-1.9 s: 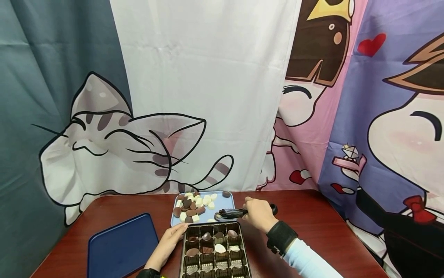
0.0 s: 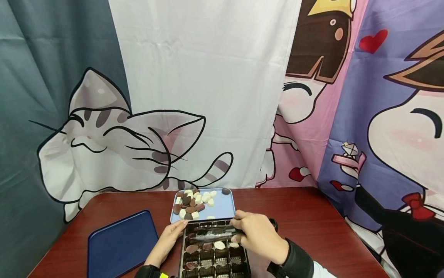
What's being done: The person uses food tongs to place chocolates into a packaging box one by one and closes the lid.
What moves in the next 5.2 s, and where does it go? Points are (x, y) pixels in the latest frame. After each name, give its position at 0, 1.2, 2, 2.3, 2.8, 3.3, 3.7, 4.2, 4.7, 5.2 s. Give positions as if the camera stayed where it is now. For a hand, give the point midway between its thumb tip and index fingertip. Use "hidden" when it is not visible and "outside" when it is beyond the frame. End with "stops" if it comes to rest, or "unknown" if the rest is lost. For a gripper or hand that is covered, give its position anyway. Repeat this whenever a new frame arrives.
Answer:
black food tongs: (229, 231) (237, 209) (241, 204) (242, 209) (240, 231) (243, 243) (240, 228) (241, 210) (237, 206) (234, 204)
white oval chocolate: (211, 217) (211, 217) (216, 205) (213, 208) (204, 236) (206, 262) stops
right hand: (226, 236) (234, 214) (238, 210) (238, 214) (236, 234) (239, 248) (234, 230) (237, 213) (234, 210) (233, 209)

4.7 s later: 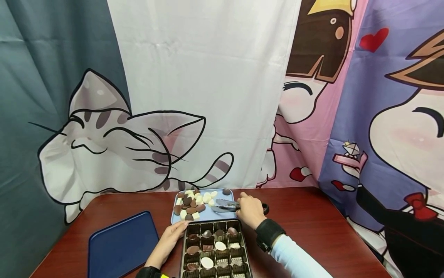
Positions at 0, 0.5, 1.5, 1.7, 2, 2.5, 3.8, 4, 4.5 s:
black food tongs: (237, 206) (235, 204) (237, 207) (241, 208) (249, 213) (256, 241) (234, 203) (232, 202) (229, 204)
white teardrop chocolate: (212, 203) (212, 203) (213, 203) (215, 204) (219, 208) (214, 241) (207, 247) stops
right hand: (234, 210) (233, 209) (235, 212) (236, 213) (244, 220) (250, 247) (232, 205) (227, 204) (224, 206)

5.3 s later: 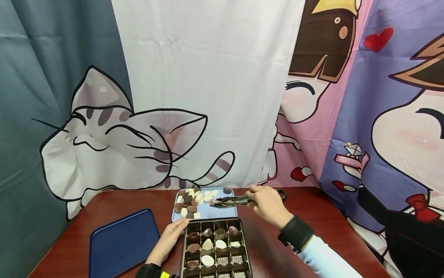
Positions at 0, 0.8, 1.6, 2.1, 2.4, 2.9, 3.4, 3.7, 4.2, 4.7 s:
black food tongs: (247, 199) (262, 238) (251, 214) (230, 203) (223, 206) (232, 204) (250, 202) (269, 216) (279, 242) (275, 236)
brown heart chocolate: (214, 203) (224, 250) (223, 260) stops
white square chocolate: (197, 215) (197, 215) (197, 215) (197, 215) (197, 215) (206, 208) (217, 205) (230, 221) (238, 248) (239, 258)
right hand: (243, 203) (259, 242) (244, 218) (225, 203) (220, 210) (227, 207) (246, 206) (261, 220) (272, 243) (267, 239)

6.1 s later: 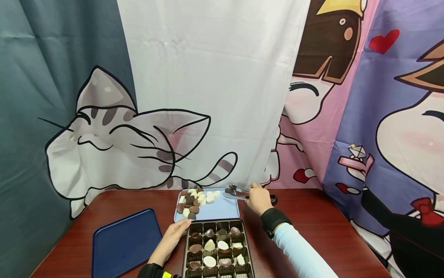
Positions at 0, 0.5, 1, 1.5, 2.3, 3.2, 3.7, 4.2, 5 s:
black food tongs: (248, 195) (245, 197) (247, 197) (246, 206) (236, 265) (237, 206) (229, 201) (225, 199) (235, 204)
dark oval chocolate: (229, 191) (225, 194) (226, 192) (215, 200) (196, 273) outside outside outside hidden
right hand: (244, 198) (243, 201) (242, 202) (240, 211) (227, 269) (231, 212) (224, 206) (221, 203) (230, 209)

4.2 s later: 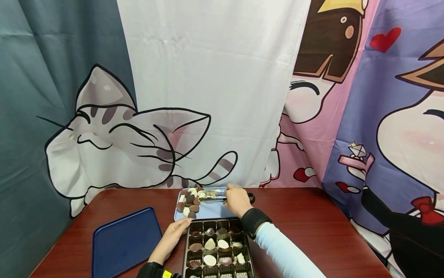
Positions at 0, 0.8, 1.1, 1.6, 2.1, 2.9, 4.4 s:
black food tongs: (225, 198) (235, 203) (242, 214) (253, 254) (257, 262) (245, 212) (220, 204)
white ridged chocolate: (202, 195) (204, 199) (205, 209) (209, 256) (210, 276) hidden hidden
right hand: (221, 202) (230, 208) (235, 219) (246, 258) (251, 269) (239, 218) (218, 208)

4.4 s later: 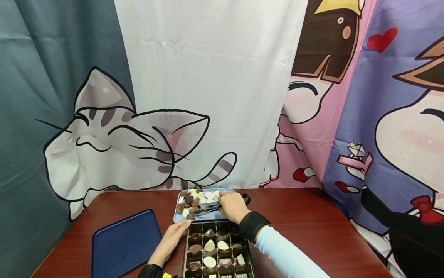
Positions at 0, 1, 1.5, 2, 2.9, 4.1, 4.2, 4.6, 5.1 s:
black food tongs: (220, 205) (256, 214) (269, 245) (267, 250) (233, 200) (218, 198) (218, 198) (231, 203) (267, 229)
brown oval chocolate: (194, 209) (217, 216) (227, 255) (227, 270) (225, 277) stops
dark brown chocolate: (196, 202) (196, 202) (196, 202) (196, 202) (196, 202) (194, 200) (193, 200) (200, 201) (225, 228)
right hand: (218, 209) (249, 218) (267, 248) (267, 251) (227, 203) (215, 204) (216, 204) (228, 207) (260, 234)

